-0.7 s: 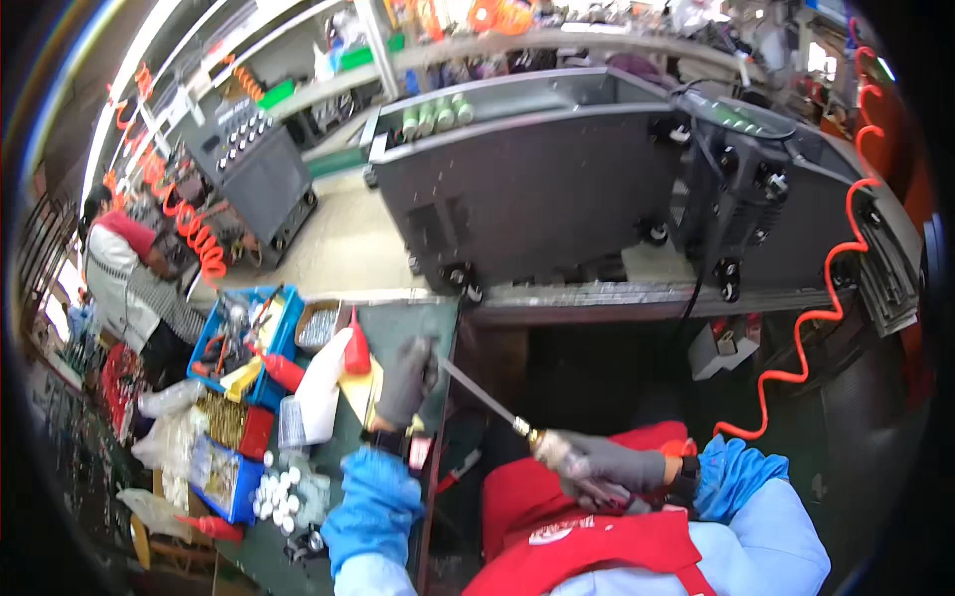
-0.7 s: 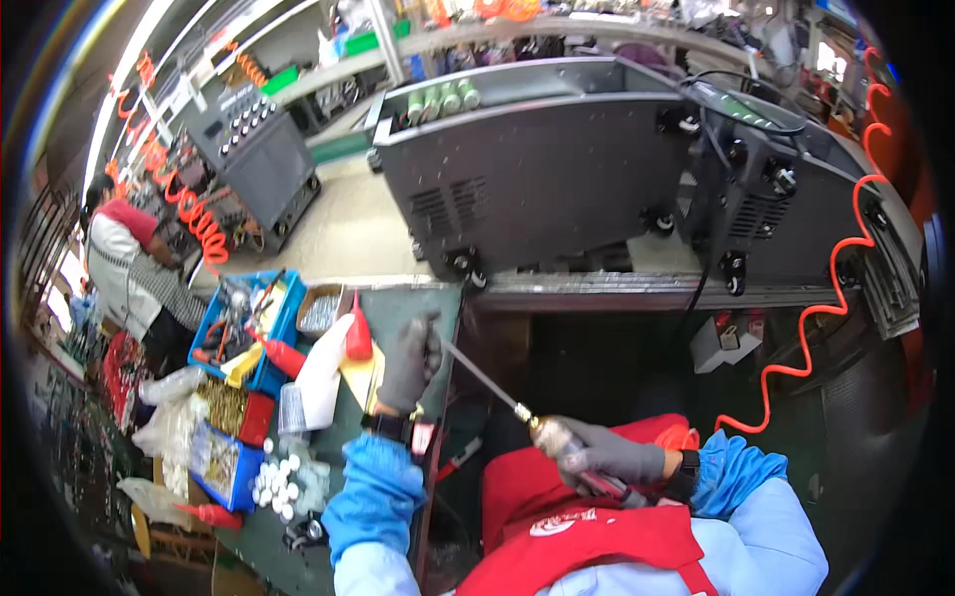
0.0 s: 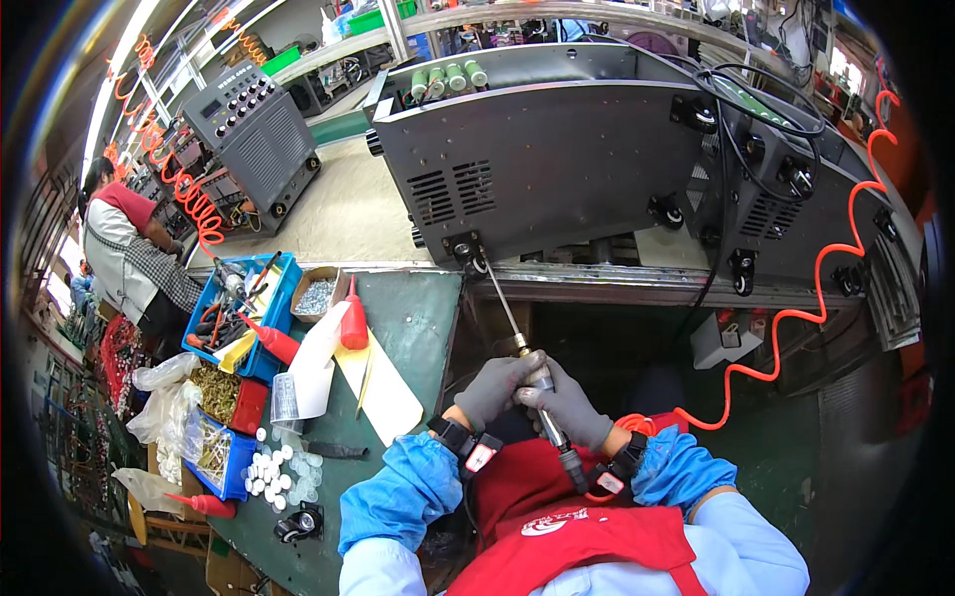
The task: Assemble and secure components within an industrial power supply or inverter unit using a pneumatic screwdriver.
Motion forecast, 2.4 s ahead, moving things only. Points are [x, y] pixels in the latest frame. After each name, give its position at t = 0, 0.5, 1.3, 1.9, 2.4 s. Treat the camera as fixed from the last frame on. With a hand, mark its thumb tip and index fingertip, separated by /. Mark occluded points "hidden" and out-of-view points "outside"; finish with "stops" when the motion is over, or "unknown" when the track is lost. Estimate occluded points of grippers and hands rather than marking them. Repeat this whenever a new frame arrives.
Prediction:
pneumatic screwdriver with orange air hose: [540, 387] [568, 383] [558, 379] [536, 371] [518, 368]
left hand: [538, 351]/[543, 378] [483, 276]/[489, 288] [450, 250]/[470, 265] [434, 253]/[465, 261] [443, 253]/[476, 267]
right hand: [524, 393]/[530, 358] [554, 403]/[562, 362] [547, 400]/[552, 363] [523, 391]/[531, 356] [509, 377]/[508, 360]

